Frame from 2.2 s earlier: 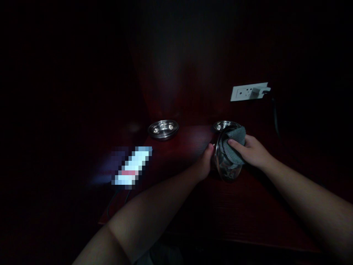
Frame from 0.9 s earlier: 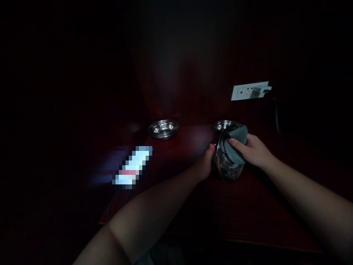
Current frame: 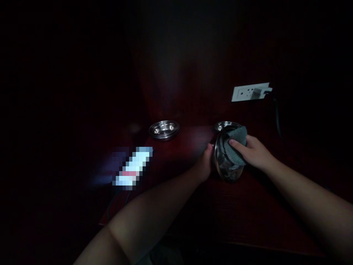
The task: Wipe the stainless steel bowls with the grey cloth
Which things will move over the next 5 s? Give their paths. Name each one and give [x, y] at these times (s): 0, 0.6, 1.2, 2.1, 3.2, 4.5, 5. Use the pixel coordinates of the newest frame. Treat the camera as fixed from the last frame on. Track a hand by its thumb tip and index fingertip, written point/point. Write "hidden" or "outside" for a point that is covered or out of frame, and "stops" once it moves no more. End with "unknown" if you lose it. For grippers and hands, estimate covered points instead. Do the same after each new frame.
grey cloth: [236, 144] [239, 141] [237, 144] [238, 147] [232, 144] [233, 142] [239, 137]
left hand: [209, 142]/[229, 143] [216, 147]/[230, 147] [211, 142]/[233, 147] [216, 148]/[222, 135] [209, 142]/[221, 142] [208, 140]/[223, 139] [206, 138]/[227, 139]
right hand: [228, 140]/[227, 142] [231, 140]/[231, 136] [229, 141]/[229, 139] [227, 144]/[229, 151] [227, 141]/[223, 140] [227, 140]/[224, 137] [232, 138]/[232, 134]

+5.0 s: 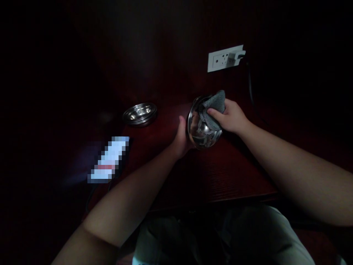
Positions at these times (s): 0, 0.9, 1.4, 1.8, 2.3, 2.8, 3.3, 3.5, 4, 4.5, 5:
stainless steel bowl: [204, 124] [200, 120] [200, 119] [199, 123] [199, 121] [195, 114] [194, 116] [195, 117] [204, 116] [199, 112] [201, 112]
grey cloth: [214, 109] [209, 115] [211, 115] [211, 115] [213, 113] [214, 111] [213, 112] [214, 112] [220, 107] [212, 115] [214, 114]
left hand: [181, 115]/[203, 113] [180, 117]/[198, 112] [179, 116]/[197, 109] [179, 115]/[198, 112] [177, 115]/[201, 112] [187, 119]/[188, 113] [190, 124]/[191, 120] [191, 126]/[193, 125] [202, 129]/[200, 123] [195, 124]/[191, 116] [198, 126]/[193, 114]
right hand: [207, 111]/[207, 107] [203, 113]/[201, 118] [204, 113]/[203, 115] [204, 113]/[203, 117] [206, 109]/[206, 116] [210, 105]/[207, 111] [207, 108]/[206, 114] [208, 108]/[208, 111] [213, 107]/[216, 104] [206, 113]/[205, 115] [207, 113]/[209, 118]

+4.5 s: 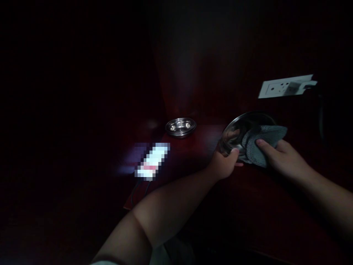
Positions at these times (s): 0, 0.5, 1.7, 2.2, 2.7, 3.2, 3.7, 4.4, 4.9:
stainless steel bowl: [247, 138] [249, 138] [248, 137] [247, 137] [246, 137] [246, 138] [249, 135] [241, 135] [240, 135]
grey cloth: [264, 144] [266, 143] [263, 142] [265, 141] [268, 140] [271, 140] [277, 136] [271, 140] [290, 132]
left hand: [241, 149]/[235, 139] [246, 153]/[240, 138] [242, 149]/[235, 133] [242, 150]/[236, 135] [240, 151]/[237, 137] [238, 153]/[235, 138] [233, 147]/[220, 127] [238, 158]/[249, 152] [248, 155]/[245, 155]
right hand: [256, 140]/[253, 142] [258, 140]/[257, 146] [258, 138]/[254, 143] [259, 137]/[255, 140] [261, 136]/[257, 139] [263, 135]/[262, 139] [269, 132]/[268, 136] [264, 134]/[264, 139] [288, 128]/[281, 129]

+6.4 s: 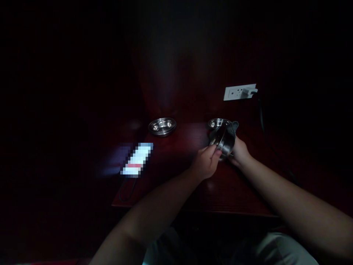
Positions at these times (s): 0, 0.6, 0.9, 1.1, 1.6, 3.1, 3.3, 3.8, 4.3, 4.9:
stainless steel bowl: [224, 141] [207, 141] [211, 140] [211, 137] [211, 133] [211, 132] [214, 131] [214, 130] [215, 130] [212, 129]
grey cloth: [234, 129] [205, 125] [213, 124] [214, 123] [219, 123] [221, 123] stops
left hand: [219, 150]/[218, 159] [204, 137]/[208, 145] [205, 138]/[209, 145] [204, 138]/[209, 145] [206, 139]/[211, 145] [207, 140]/[212, 142] [210, 141]/[216, 140] stops
right hand: [225, 130]/[223, 136] [212, 130]/[206, 125] [219, 126]/[212, 125] [221, 126]/[215, 124] [216, 129]/[213, 132] [216, 130]/[214, 131] [218, 129]/[215, 130] [219, 129]/[217, 131] stops

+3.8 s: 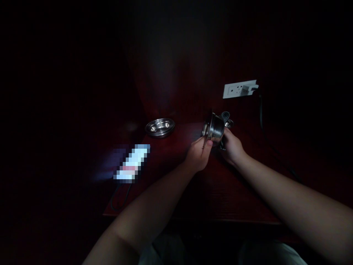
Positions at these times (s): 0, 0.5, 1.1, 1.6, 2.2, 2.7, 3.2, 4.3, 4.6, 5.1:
stainless steel bowl: [215, 128] [215, 128] [211, 127] [204, 126] [201, 125] [199, 125] [198, 125] [195, 126] [197, 126] [204, 127]
grey cloth: [225, 119] [225, 120] [223, 121] [221, 126] [219, 128] [217, 129] [214, 132] [213, 128] [213, 128] [218, 124]
left hand: [211, 140]/[217, 140] [211, 140]/[217, 141] [209, 140]/[215, 139] [212, 141]/[218, 131] [212, 140]/[214, 131] [212, 141]/[212, 128] [212, 141]/[213, 128] [213, 142]/[214, 132] [216, 144]/[218, 133] [220, 147]/[223, 139]
right hand: [220, 127]/[218, 130] [220, 128]/[217, 130] [218, 129]/[217, 132] [216, 131]/[215, 135] [214, 132]/[213, 134] [211, 133]/[213, 135] [209, 135]/[214, 135] unknown

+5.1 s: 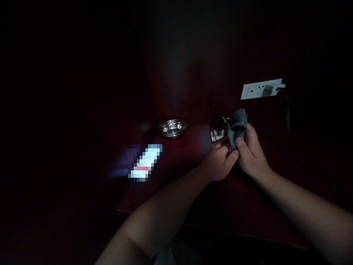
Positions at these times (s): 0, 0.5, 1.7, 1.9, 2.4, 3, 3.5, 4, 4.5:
stainless steel bowl: [221, 130] [236, 140] [233, 141] [232, 142] [231, 141] [232, 142] [233, 142] [230, 141] [228, 141]
grey cloth: [237, 127] [242, 129] [243, 125] [242, 126] [242, 125] [243, 124] [245, 124] [241, 127] [240, 127]
left hand: [239, 152]/[242, 144] [234, 150]/[235, 156] [235, 161]/[239, 150] [234, 163]/[238, 148] [233, 160]/[238, 149] [235, 163]/[240, 153] [236, 162]/[241, 151] [232, 159]/[238, 149] [231, 157]/[237, 148]
right hand: [237, 138]/[237, 121] [246, 136]/[239, 123] [245, 130]/[235, 125] [244, 131]/[234, 125] [244, 130]/[232, 128] [245, 129]/[232, 127] [247, 128]/[234, 128] [242, 131]/[230, 129] [240, 133]/[229, 129]

